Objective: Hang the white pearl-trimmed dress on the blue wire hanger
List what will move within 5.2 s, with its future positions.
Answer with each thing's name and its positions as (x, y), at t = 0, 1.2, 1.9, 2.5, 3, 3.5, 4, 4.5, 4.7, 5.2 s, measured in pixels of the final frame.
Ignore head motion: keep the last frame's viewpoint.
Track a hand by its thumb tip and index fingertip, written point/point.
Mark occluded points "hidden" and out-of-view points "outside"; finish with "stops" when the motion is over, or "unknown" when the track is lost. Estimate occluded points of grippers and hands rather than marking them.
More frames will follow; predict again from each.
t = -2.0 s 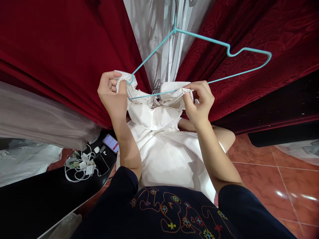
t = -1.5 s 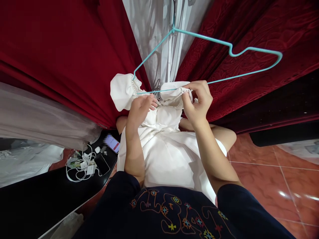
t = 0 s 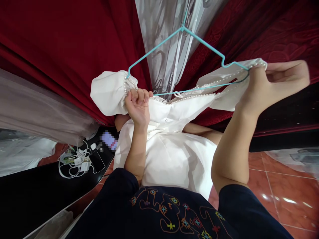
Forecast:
left hand: (121, 87)/(134, 103) (130, 89)/(135, 103) (135, 92)/(135, 90) (120, 84)/(121, 74) (110, 88)/(108, 88) (129, 92)/(126, 91) (148, 97)/(149, 93) (150, 95)/(151, 96) stops
right hand: (255, 68)/(262, 72) (183, 90)/(179, 92) (183, 91)/(182, 92) (182, 90)/(183, 94) (181, 90)/(183, 95) (179, 91)/(182, 94) (178, 91)/(181, 94) (186, 90)/(187, 87) (199, 81)/(206, 77) (221, 75)/(228, 70)

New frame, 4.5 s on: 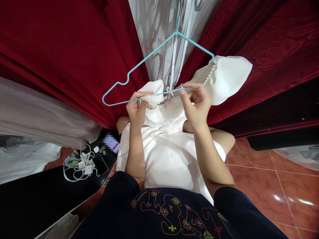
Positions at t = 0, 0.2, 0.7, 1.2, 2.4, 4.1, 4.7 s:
right hand: (183, 90)/(184, 88) (195, 81)/(203, 77) (218, 75)/(225, 69) (229, 67)/(230, 66) (200, 98)/(202, 96) (186, 94)/(188, 93) (187, 94)/(188, 94)

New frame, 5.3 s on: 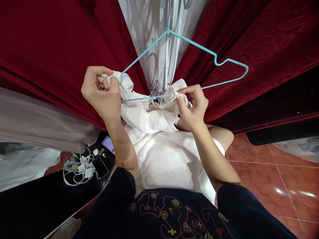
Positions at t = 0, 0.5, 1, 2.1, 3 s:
blue wire hanger: (168, 32) (169, 33) (169, 33) (162, 33) (162, 33)
left hand: (111, 83)/(113, 75) (131, 82)/(130, 82) (142, 93)/(150, 95) (137, 96)/(135, 101) (137, 95)/(136, 101)
right hand: (178, 97)/(179, 96) (180, 96)/(180, 95) (180, 96)/(180, 94) (238, 86)/(243, 87) (221, 77)/(229, 80)

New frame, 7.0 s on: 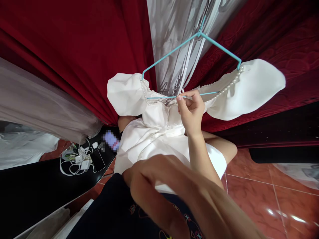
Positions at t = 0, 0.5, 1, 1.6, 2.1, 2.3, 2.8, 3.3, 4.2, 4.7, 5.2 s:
white pearl-trimmed dress: (166, 136) (168, 139) (165, 138) (165, 139) (166, 140) (167, 141) (168, 141) (168, 144) (163, 143) (167, 142) (166, 142)
right hand: (177, 97)/(180, 100) (179, 96)/(180, 100) (177, 99)/(178, 103) (177, 95)/(180, 101) (185, 96)/(188, 92) (207, 89)/(233, 73) (279, 78)/(277, 78) (187, 102)/(183, 96) (191, 98)/(188, 99) (191, 99)/(189, 98) (226, 105)/(238, 101)

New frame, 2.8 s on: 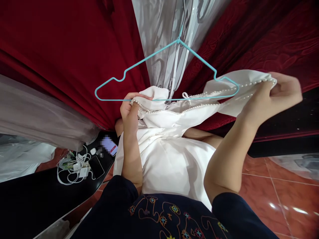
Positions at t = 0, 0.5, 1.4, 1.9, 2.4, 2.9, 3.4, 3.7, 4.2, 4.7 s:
left hand: (140, 97)/(141, 98) (146, 96)/(145, 99) (121, 74)/(111, 82) (149, 98)/(152, 105) (141, 94)/(146, 105) (140, 90)/(142, 104) (145, 92)/(140, 102) (143, 92)/(139, 102) (148, 95)/(147, 100) (136, 92)/(128, 87)
right hand: (259, 78)/(258, 78) (179, 104)/(174, 99) (181, 101)/(179, 101) (182, 101)/(180, 100) (215, 105)/(225, 101) (248, 76)/(256, 77) (227, 73)/(237, 79) (202, 93)/(214, 90) (177, 103)/(178, 103) (179, 100)/(182, 105)

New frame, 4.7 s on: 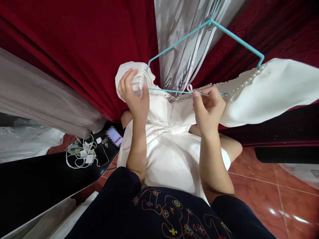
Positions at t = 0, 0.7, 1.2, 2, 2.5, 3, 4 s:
left hand: (148, 81)/(140, 75) (139, 88)/(137, 88) (143, 87)/(154, 87) (138, 87)/(149, 89) (144, 86)/(153, 91) (153, 88)/(157, 90) (116, 73)/(110, 60)
right hand: (195, 93)/(196, 98) (193, 91)/(194, 97) (198, 92)/(197, 90) unknown

